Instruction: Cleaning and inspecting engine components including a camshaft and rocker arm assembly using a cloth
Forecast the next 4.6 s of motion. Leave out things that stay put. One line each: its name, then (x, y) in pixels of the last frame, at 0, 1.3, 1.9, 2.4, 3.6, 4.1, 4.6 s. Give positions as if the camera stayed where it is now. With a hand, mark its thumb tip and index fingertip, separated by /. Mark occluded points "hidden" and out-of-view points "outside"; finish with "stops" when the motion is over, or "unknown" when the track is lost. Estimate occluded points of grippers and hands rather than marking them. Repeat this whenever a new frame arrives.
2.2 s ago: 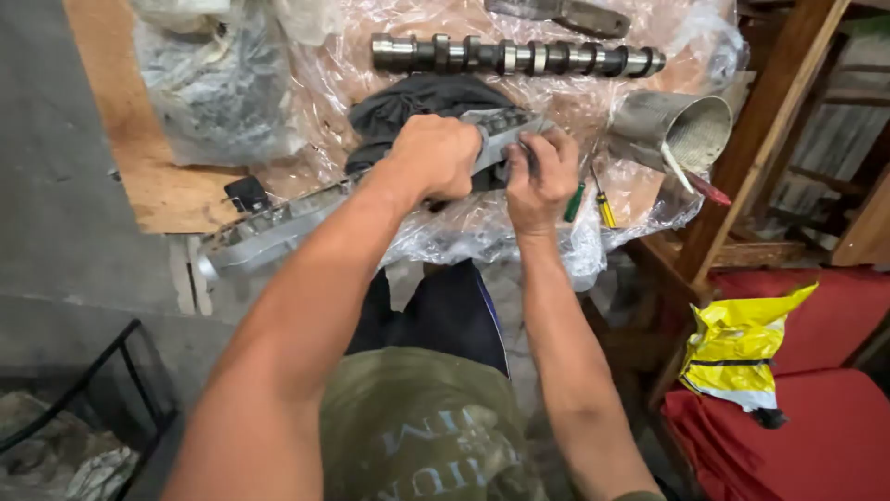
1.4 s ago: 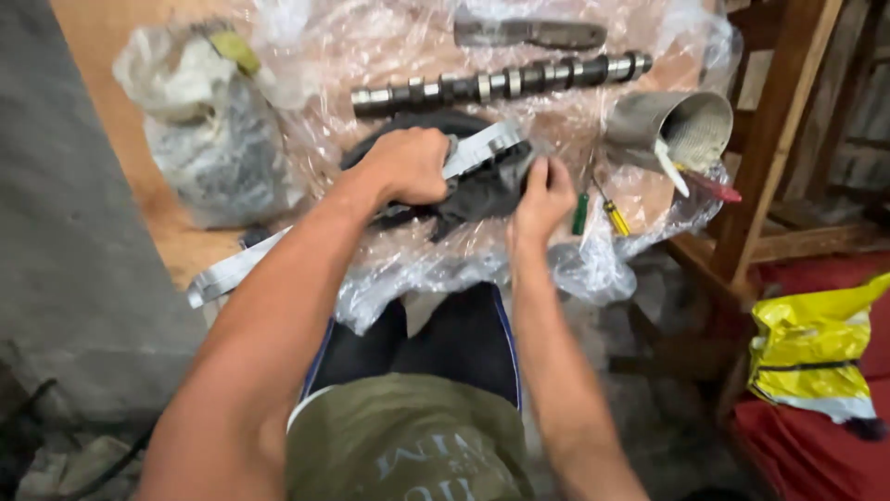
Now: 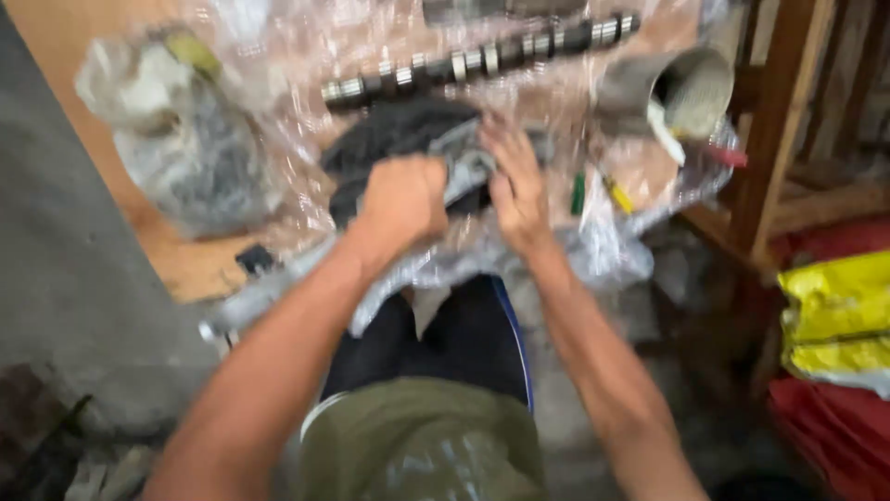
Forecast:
silver aluminum rocker arm carrier: (364, 234) (376, 233) (368, 221) (373, 199) (371, 206) (370, 201) (352, 170)
gray cleaning rag: (480, 153) (380, 174) (453, 168) (473, 170) (418, 174) (463, 176) (467, 167)
left hand: (435, 200)/(429, 193) (325, 185)/(317, 204) (347, 260)/(346, 218) (368, 232)/(362, 197) (357, 221)/(363, 200) (354, 226)/(361, 196) (350, 202)/(341, 176)
right hand: (497, 168)/(479, 132) (470, 169)/(475, 160) (532, 130)/(547, 116) (497, 187)/(509, 178) (438, 186)/(421, 170) (523, 165)/(500, 154) (445, 190)/(436, 154)

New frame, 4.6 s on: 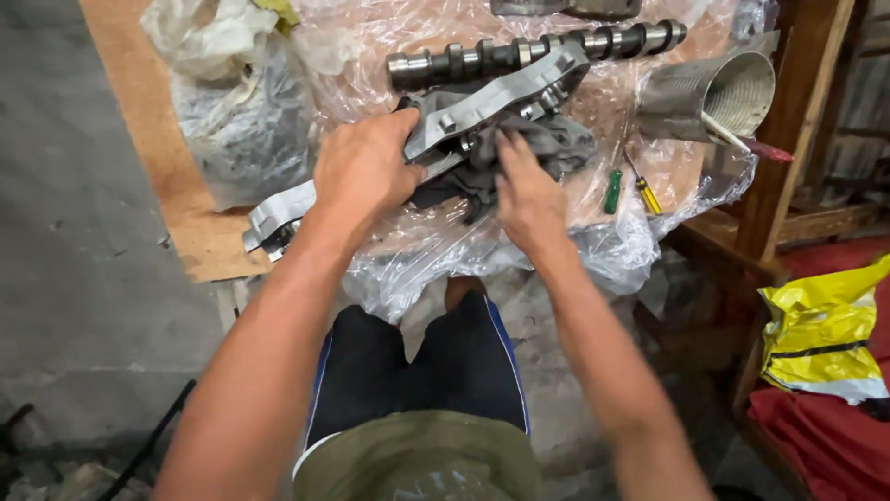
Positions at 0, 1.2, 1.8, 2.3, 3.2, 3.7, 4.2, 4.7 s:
silver aluminum rocker arm carrier: (421, 142) (432, 148) (432, 149) (435, 155) (437, 158) (437, 163) stops
gray cleaning rag: (528, 150) (545, 150) (543, 150) (529, 167) (527, 161) (524, 167) (516, 176) (540, 176)
left hand: (416, 175)/(409, 147) (421, 184)/(417, 144) (422, 183)/(414, 152) (424, 187)/(419, 153) (426, 189)/(418, 141) (425, 196)/(419, 148) stops
right hand: (501, 174)/(499, 135) (499, 190)/(477, 129) (491, 195)/(471, 132) (552, 159)/(554, 136) (554, 166)/(554, 128) (550, 168)/(540, 127) (541, 188)/(541, 134) (597, 180)/(599, 170)

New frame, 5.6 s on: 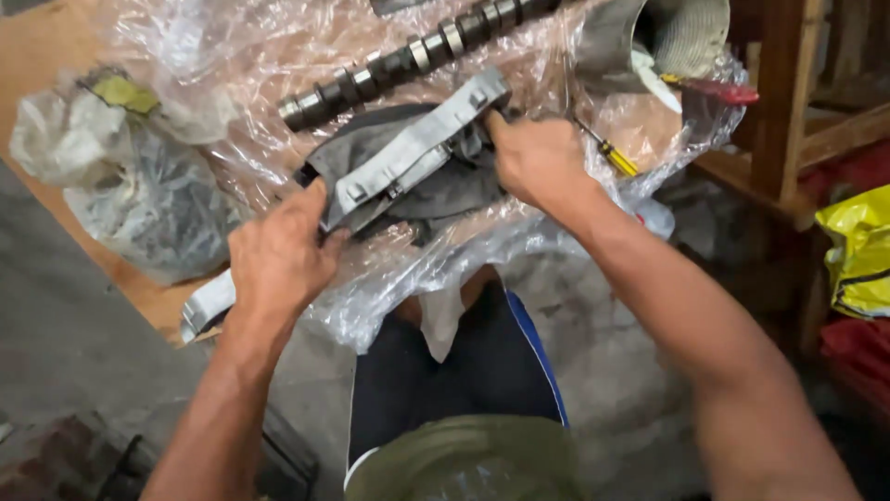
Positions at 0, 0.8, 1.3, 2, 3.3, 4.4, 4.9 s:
silver aluminum rocker arm carrier: (348, 200) (351, 199) (345, 195) (355, 206) (342, 199) (344, 209) (323, 249)
gray cleaning rag: (459, 181) (466, 174) (463, 159) (456, 176) (411, 190) (396, 188) (388, 195)
left hand: (342, 241)/(325, 190) (345, 240)/(329, 194) (343, 237)/(328, 191) (351, 242)/(337, 198) (341, 238)/(332, 201) (337, 261)/(320, 219) (265, 327)/(239, 230)
right hand: (503, 147)/(492, 122) (484, 166)/(481, 155) (510, 98)/(511, 81) (512, 118)/(496, 69) (433, 178)/(389, 152) (410, 168)/(378, 151) (423, 190)/(373, 169)

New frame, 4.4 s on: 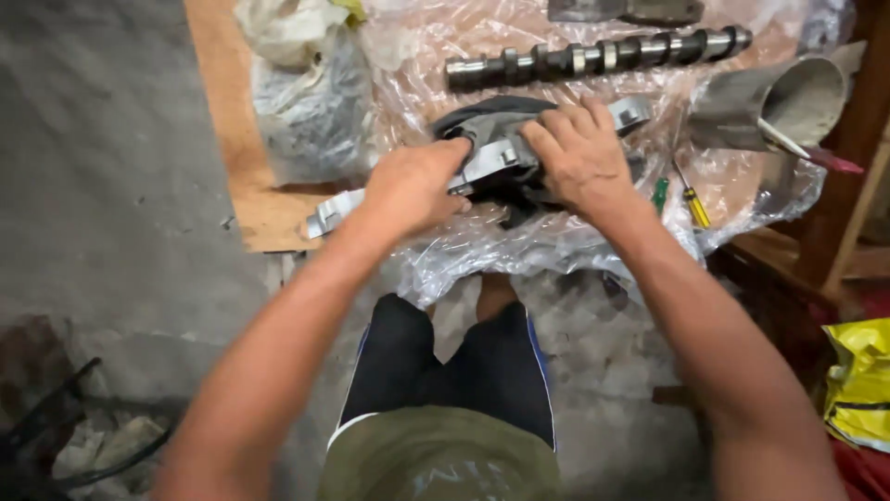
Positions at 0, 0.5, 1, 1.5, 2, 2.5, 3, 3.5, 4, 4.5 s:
silver aluminum rocker arm carrier: (480, 163) (460, 186) (431, 182) (444, 231) (469, 212) (480, 211) (484, 213) (527, 210) (625, 230) (607, 197)
gray cleaning rag: (528, 160) (521, 163) (550, 162) (620, 211) (653, 188) (549, 154) (504, 143) (518, 141) (638, 190) (621, 186)
left hand: (458, 205)/(458, 164) (407, 229)/(403, 143) (376, 235)/(329, 216) (365, 271)/(340, 276) (350, 227)/(340, 245) (395, 221)/(383, 242) (419, 247)/(392, 247) (478, 241)/(446, 233) (585, 348)/(553, 289) (553, 269)/(538, 245)
right hand: (549, 146)/(527, 123) (553, 168)/(522, 135) (577, 145)/(546, 110) (668, 211)/(683, 202) (712, 187)/(720, 168) (529, 148)/(530, 112) (520, 150)/(503, 128) (525, 148)/(520, 142) (709, 198)/(716, 181) (639, 198)/(663, 171)

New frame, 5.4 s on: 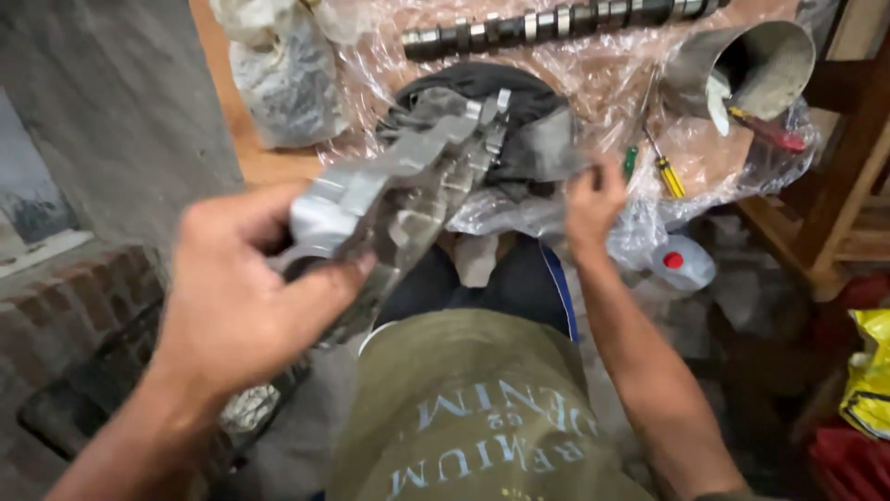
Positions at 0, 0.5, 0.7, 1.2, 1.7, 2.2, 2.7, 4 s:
silver aluminum rocker arm carrier: (410, 188) (410, 171) (417, 174) (416, 174) (400, 168) (427, 158) (430, 166) (414, 180)
gray cleaning rag: (542, 150) (554, 174) (524, 165) (525, 182) (495, 153) (501, 155) (508, 156) (495, 147)
left hand: (366, 257)/(375, 232) (358, 198)/(339, 199) (379, 201)/(370, 198) (370, 194)/(358, 189) (351, 173)/(341, 169) (391, 170)/(376, 148) (375, 174)/(354, 152) (363, 188)/(332, 193)
right hand: (591, 174)/(584, 156) (580, 180)/(549, 175) (525, 189)/(526, 173) (575, 179)/(567, 179) (471, 186)/(449, 154) (478, 216)/(469, 182) (483, 218)/(462, 158) (495, 175)/(467, 141)

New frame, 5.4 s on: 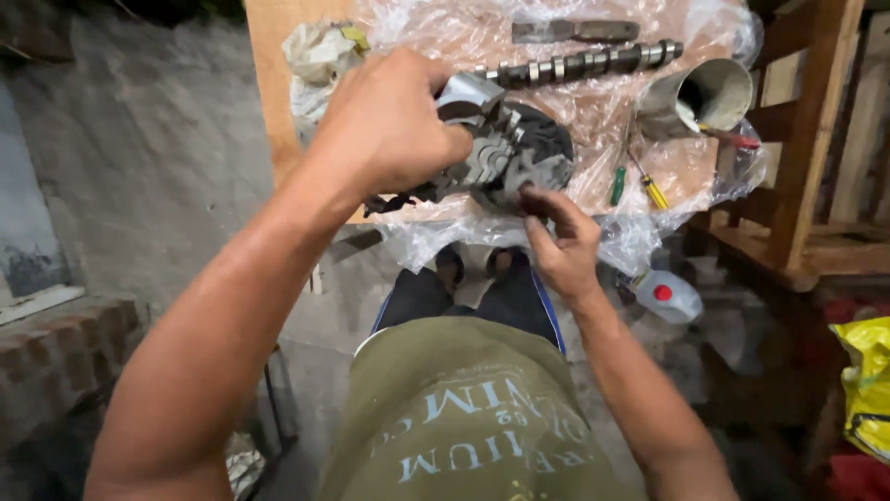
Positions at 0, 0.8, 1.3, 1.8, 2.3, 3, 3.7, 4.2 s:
silver aluminum rocker arm carrier: (476, 136) (447, 140) (428, 137) (449, 122) (438, 115) (416, 113) (458, 173) (451, 154)
gray cleaning rag: (528, 178) (528, 176) (586, 210) (528, 179) (473, 146) (457, 152) (528, 119) (537, 96)
left hand: (439, 141)/(422, 134) (396, 150)/(399, 138) (390, 157)/(376, 146) (438, 101)/(416, 92) (464, 55)/outside (446, 8)/(453, 26) (503, 48)/(511, 52) (496, 6)/(518, 4)
right hand: (528, 216)/(528, 193) (566, 211)/(567, 199) (650, 221)/(648, 213) (545, 186)/(544, 176) (478, 169)/(467, 142) (477, 177)/(471, 151) (498, 118)/(501, 143) (489, 111)/(571, 49)

